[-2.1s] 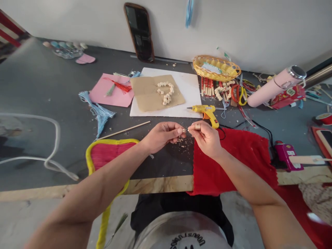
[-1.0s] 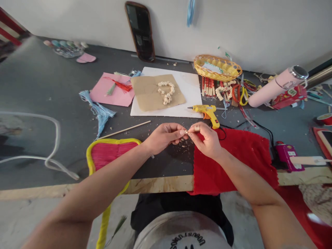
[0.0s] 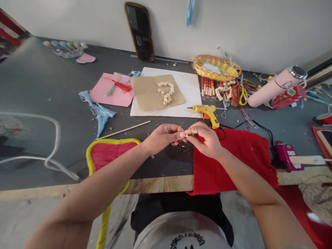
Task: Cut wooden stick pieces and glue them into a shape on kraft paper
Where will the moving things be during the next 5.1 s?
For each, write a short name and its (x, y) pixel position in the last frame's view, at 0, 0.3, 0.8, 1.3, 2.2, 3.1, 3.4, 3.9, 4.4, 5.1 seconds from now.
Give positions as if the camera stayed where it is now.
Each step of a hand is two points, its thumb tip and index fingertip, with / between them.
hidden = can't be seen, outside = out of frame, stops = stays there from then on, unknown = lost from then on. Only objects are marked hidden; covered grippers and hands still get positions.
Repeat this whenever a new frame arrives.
small cluster of glued wooden pieces: (186, 135) (186, 134) (186, 135) (187, 136) (187, 135) (186, 136) (187, 136) (186, 135) (186, 136) (173, 118)
left hand: (188, 134)/(186, 139) (188, 135)/(186, 137) (188, 135)/(185, 139) (188, 135)/(186, 138) (188, 135)/(186, 138) (188, 138)/(186, 139) (188, 138)/(187, 139) (188, 136)/(185, 140) (188, 137)/(186, 140) (174, 117)/(173, 122)
right hand: (189, 137)/(185, 134) (188, 137)/(186, 135) (187, 139)/(185, 135) (186, 140)/(187, 136) (187, 138)/(187, 135) (187, 140)/(186, 136) (186, 140)/(187, 136) (186, 140)/(186, 136) (187, 138)/(185, 135) (208, 118)/(212, 116)

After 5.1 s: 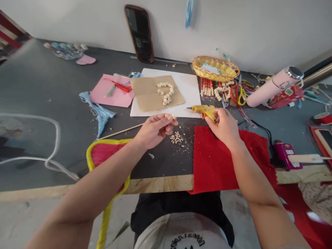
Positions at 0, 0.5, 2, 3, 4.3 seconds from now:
yellow hot glue gun: (206, 111) (207, 108) (201, 119) (201, 120) (206, 112)
right hand: (207, 118)/(211, 115) (211, 117)/(213, 111) (199, 130)/(198, 135) (197, 131)/(197, 134) (209, 115)/(212, 123)

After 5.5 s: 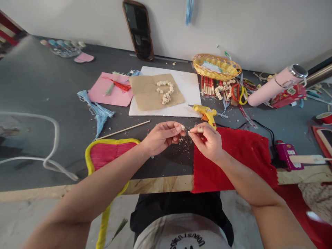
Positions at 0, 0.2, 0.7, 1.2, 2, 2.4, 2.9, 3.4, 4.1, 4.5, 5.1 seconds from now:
yellow hot glue gun: (206, 113) (206, 113) (206, 113) (206, 113) (206, 113) (206, 113) (206, 113) (206, 113) (206, 113) (207, 113) (220, 100)
small cluster of glued wooden pieces: (183, 127) (185, 130) (186, 131) (186, 131) (186, 133) (186, 137) (186, 137) (186, 137) (177, 122) stops
left hand: (184, 129)/(183, 131) (186, 131)/(185, 135) (186, 132)/(185, 135) (187, 132)/(185, 135) (187, 134)/(184, 137) (188, 137)/(183, 141) (188, 137)/(185, 140) (189, 137)/(184, 141) (177, 123)/(176, 126) stops
right hand: (191, 134)/(191, 134) (189, 135)/(190, 134) (189, 136)/(191, 136) (190, 135)/(189, 136) (190, 137)/(191, 130) (187, 140)/(184, 135) (186, 140)/(186, 137) (187, 140)/(187, 138) (214, 113)/(218, 111) (208, 119)/(214, 114) (215, 116)/(214, 109)

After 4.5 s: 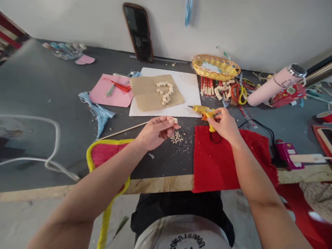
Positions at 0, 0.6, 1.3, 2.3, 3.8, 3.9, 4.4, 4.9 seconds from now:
yellow hot glue gun: (206, 113) (218, 100) (206, 114) (202, 117) (206, 111) (206, 111) (202, 112) (203, 113)
right hand: (208, 119)/(214, 114) (214, 115)/(214, 109) (210, 121)/(203, 125) (206, 125)/(202, 126) (207, 114)/(205, 117) (207, 114)/(207, 117) (206, 116)/(205, 112) (185, 137)/(180, 137)

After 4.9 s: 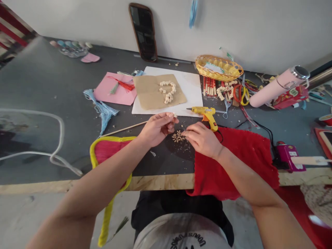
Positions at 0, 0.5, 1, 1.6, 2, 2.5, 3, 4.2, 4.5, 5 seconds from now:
small cluster of glued wooden pieces: (175, 116) (175, 116) (179, 118) (187, 129) (188, 130) (188, 132) (188, 134) stops
left hand: (176, 116)/(174, 120) (176, 116)/(174, 120) (180, 120)/(177, 124) (188, 130)/(187, 132) (188, 130)/(188, 133) (189, 131)/(187, 135) (190, 133)/(187, 137) stops
right hand: (187, 136)/(182, 136) (192, 134)/(186, 134) (186, 138)/(186, 140) (193, 131)/(192, 132) (191, 132)/(191, 133) (192, 135)/(189, 129) (190, 135)/(189, 133) (188, 137)/(188, 133) (188, 137)/(188, 133) (192, 136)/(188, 134)

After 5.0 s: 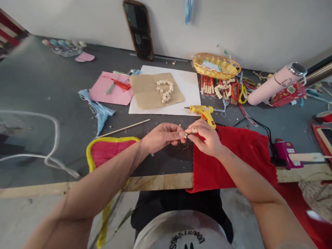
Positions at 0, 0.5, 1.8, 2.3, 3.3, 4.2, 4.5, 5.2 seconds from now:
yellow hot glue gun: (203, 111) (203, 111) (204, 111) (223, 98) (203, 115) (202, 117) (201, 117) (200, 111)
small cluster of glued wooden pieces: (186, 135) (186, 136) (181, 125) (177, 120) (169, 113) (169, 115) (169, 114) (168, 112)
left hand: (187, 134)/(184, 138) (187, 136)/(184, 140) (180, 124)/(179, 127) (176, 120)/(175, 123) (169, 115)/(169, 117) stops
right hand: (189, 135)/(186, 134) (188, 136)/(186, 137) (205, 120)/(210, 113) (216, 112)/(215, 105) (203, 128)/(199, 130) (202, 129)/(200, 132) (201, 129)/(199, 132) (208, 112)/(205, 107)

